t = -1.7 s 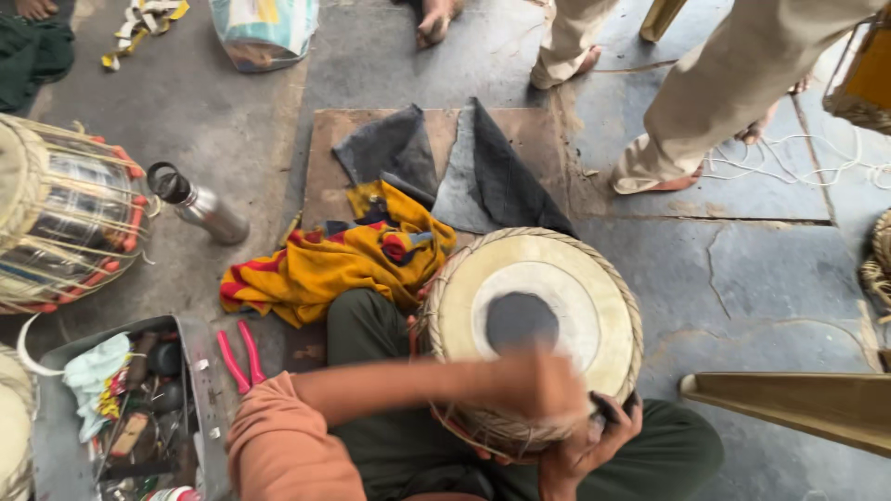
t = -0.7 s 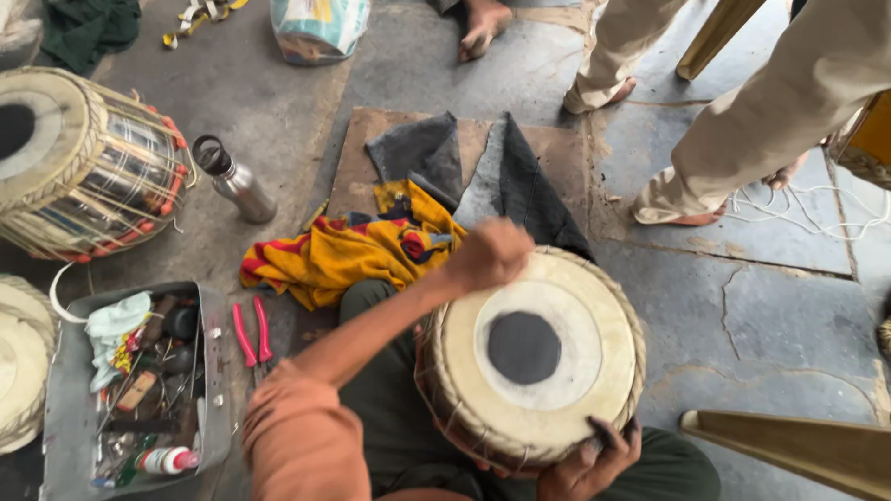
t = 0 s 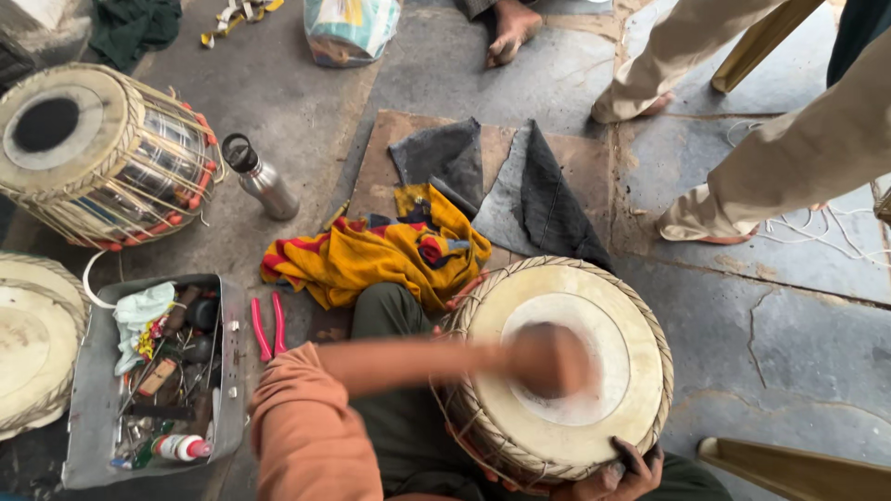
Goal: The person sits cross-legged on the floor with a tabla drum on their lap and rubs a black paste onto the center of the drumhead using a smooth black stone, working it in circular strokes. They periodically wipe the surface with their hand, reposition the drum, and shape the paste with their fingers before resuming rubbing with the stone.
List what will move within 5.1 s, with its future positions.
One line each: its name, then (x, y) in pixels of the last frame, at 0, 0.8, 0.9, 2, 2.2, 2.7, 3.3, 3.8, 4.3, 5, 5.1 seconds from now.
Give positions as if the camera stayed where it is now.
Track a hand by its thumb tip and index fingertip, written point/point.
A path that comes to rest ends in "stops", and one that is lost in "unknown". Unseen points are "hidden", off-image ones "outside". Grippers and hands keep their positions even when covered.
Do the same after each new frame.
tabla drum with cream head and black center: (553, 367) (553, 356) (551, 366) (549, 334) (547, 352) (553, 357) (551, 338) (544, 354) (541, 373) (553, 376) (549, 374)
left hand: (568, 372)/(569, 371) (565, 375)/(574, 376) (564, 308)/(573, 306) (574, 369)/(592, 374) (562, 279)/(579, 274) (572, 330)/(581, 328) (564, 391)/(567, 388) (564, 377)/(560, 371) (554, 310)/(543, 306) (530, 360)/(518, 354) (536, 372)/(523, 359)
right hand: (620, 468)/(622, 441) (603, 447)/(611, 427) (608, 453)/(610, 426) (588, 404)/(617, 393) (612, 425)/(616, 402) (627, 448)/(623, 427) (597, 415)/(613, 405) (611, 441)/(614, 416) (601, 463)/(604, 435) (620, 469)/(625, 441) (617, 453)/(633, 437)

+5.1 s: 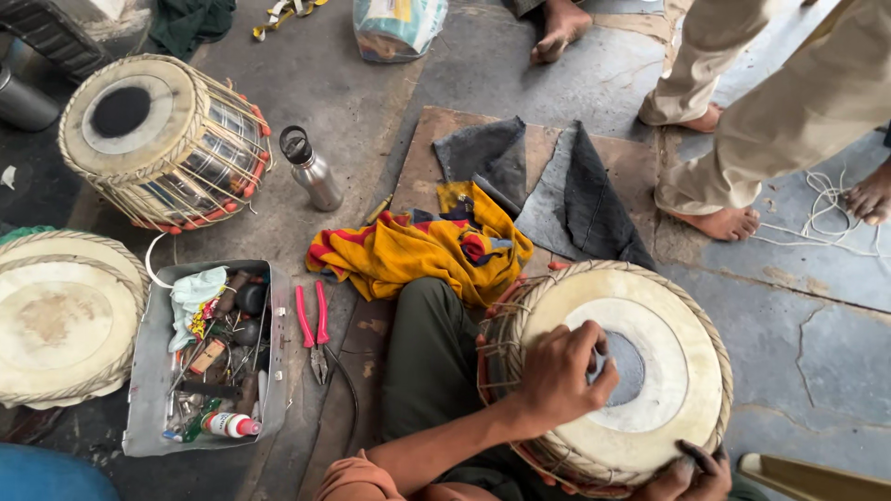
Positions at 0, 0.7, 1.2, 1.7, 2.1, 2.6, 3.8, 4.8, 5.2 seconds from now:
tabla drum with cream head and black center: (610, 373) (590, 373) (589, 371) (595, 374) (598, 378) (599, 379) (630, 368) (639, 363) (625, 365)
smooth black stone: (594, 365) (554, 375) (606, 371) (637, 388) (655, 360) (697, 331) (747, 316) hidden hidden
left hand: (609, 367)/(595, 353) (499, 333)/(498, 303) (506, 428)/(493, 342) (509, 444)/(496, 364) (523, 459)/(527, 352) (538, 459)/(539, 352) (588, 449)/(564, 340) (578, 450)/(550, 345) (564, 450)/(536, 341)
right hand: (684, 456)/(698, 442) (535, 368)/(563, 342) (597, 360)/(626, 335) (671, 350)/(680, 331) (653, 338)/(658, 334) (645, 330)/(651, 338) (687, 328)/(690, 328) (600, 361)/(602, 348) (604, 344)/(606, 334)

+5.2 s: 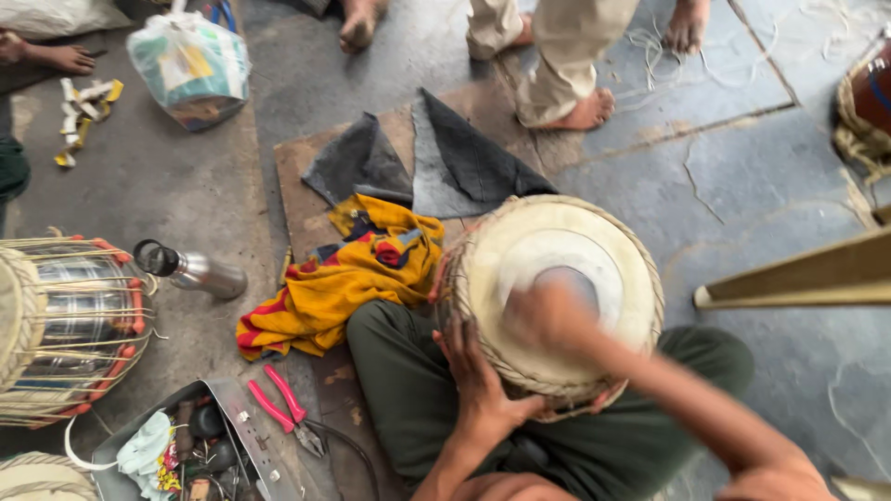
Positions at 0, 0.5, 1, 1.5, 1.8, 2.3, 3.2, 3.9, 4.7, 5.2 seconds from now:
tabla drum with cream head and black center: (554, 302) (549, 297) (563, 288) (569, 279) (572, 282) (562, 283) (555, 288) (557, 287) (543, 296) (534, 300)
smooth black stone: hidden (624, 183) hidden hidden hidden hidden hidden hidden (581, 233) (606, 286)
left hand: (545, 401)/(471, 326) (556, 385)/(482, 304) (555, 369)/(482, 293) (548, 358)/(484, 291) (555, 366)/(488, 289) (559, 369)/(489, 289) (552, 368)/(488, 286) (568, 375)/(490, 301) (513, 399)/(449, 315) (481, 385)/(441, 297)
right hand: (526, 297)/(525, 287) (582, 221)/(583, 219) (565, 258)/(567, 263) (545, 283)/(545, 285) (548, 281)/(546, 281) (560, 264)/(556, 258) (593, 232)/(597, 228) (566, 218)/(569, 205) (585, 225)/(585, 228) (655, 235)/(618, 236)

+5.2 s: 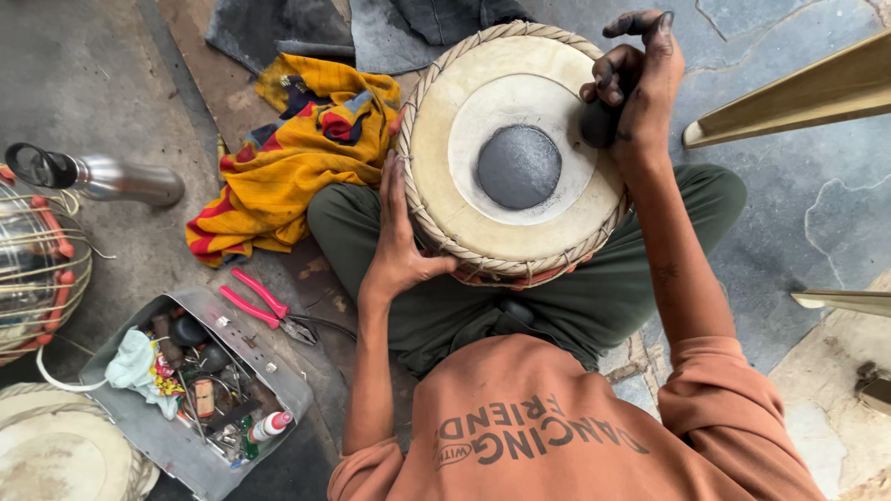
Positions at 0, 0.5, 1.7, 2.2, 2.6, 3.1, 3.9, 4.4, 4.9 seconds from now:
tabla drum with cream head and black center: (512, 153) (518, 150) (523, 168) (506, 186) (506, 187) (494, 190) (483, 173) (491, 164) (491, 164)
smooth black stone: (600, 124) (582, 82) (453, 53) (438, 74) (436, 80) (435, 85) (430, 86) hidden hidden
left hand: (460, 260)/(398, 164) (523, 279)/(464, 189) (471, 61)/(447, 28) (462, 81)/(437, 43) (457, 83)/(432, 48) (462, 89)/(445, 55) (443, 82)/(434, 71) (545, 184)/(557, 176) (559, 206)/(554, 183)
right hand: (668, 39)/(618, 51) (580, 76)/(562, 79) (565, 300)/(557, 263) (563, 309)/(562, 267) (551, 328)/(558, 245) (535, 285)/(532, 209) (645, 222)/(667, 111) outside outside

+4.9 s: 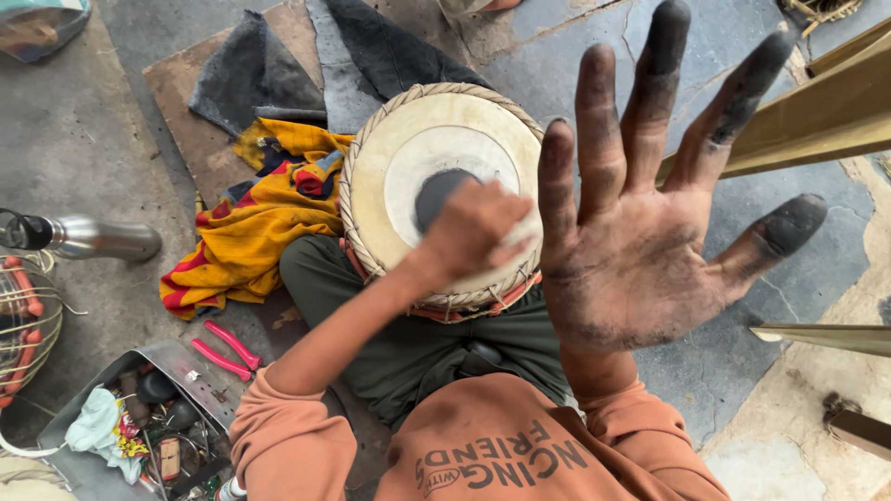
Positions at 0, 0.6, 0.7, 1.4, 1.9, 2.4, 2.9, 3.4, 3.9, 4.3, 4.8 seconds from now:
smooth black stone: hidden hidden hidden (473, 166) (483, 159) (457, 121) hidden hidden hidden hidden hidden
left hand: (524, 235)/(517, 214) (530, 241)/(520, 234) (530, 237)/(518, 231) (501, 167)/(489, 161) (507, 170)/(502, 165) (491, 154)/(485, 154) (489, 183)/(488, 184) (502, 202)/(494, 200) (525, 246)/(511, 247) (496, 206)/(488, 202) (518, 252)/(504, 248)
right hand: (834, 197)/(776, 53) (858, 230)/(807, 78) (861, 229)/(812, 73) (631, 243)/(696, 201) (605, 248)/(658, 210) (611, 218)/(659, 173) (584, 211)/(604, 174) (616, 217)/(656, 171) (555, 242)/(601, 195) (554, 263)/(587, 242) (550, 253)/(584, 217)

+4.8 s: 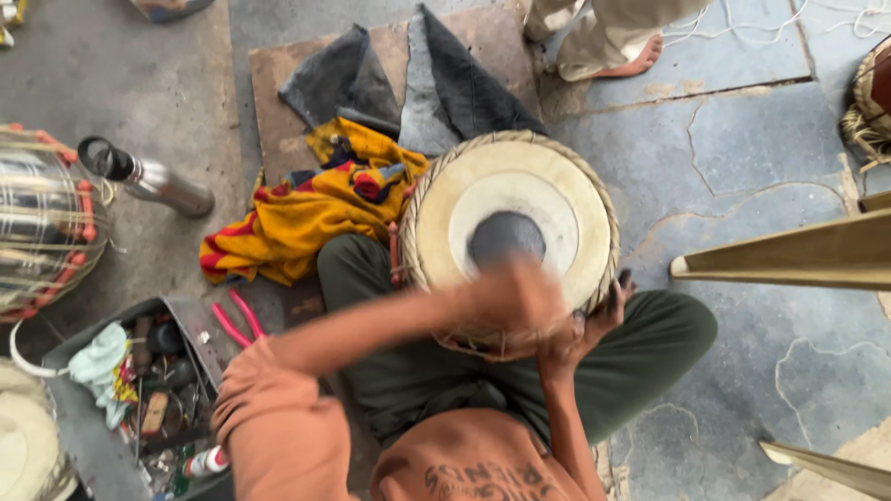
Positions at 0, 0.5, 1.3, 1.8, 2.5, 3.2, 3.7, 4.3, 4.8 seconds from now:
tabla drum with cream head and black center: (508, 244) (509, 240) (509, 244) (506, 242) (502, 227) stops
left hand: (548, 300)/(535, 293) (549, 331)/(531, 316) (542, 290)/(538, 286) (540, 321)/(536, 316) (534, 233)/(530, 229) (528, 178)/(524, 176) (538, 238)/(535, 234) (512, 187)/(509, 185) (521, 215)/(518, 213)
right hand: (578, 309)/(618, 284) (581, 312)/(613, 296) (580, 316)/(600, 293) (576, 310)/(594, 287) (568, 292)/(593, 269) (559, 294)/(598, 274) (557, 292)/(599, 272) (568, 291)/(600, 267) (566, 297)/(594, 272)

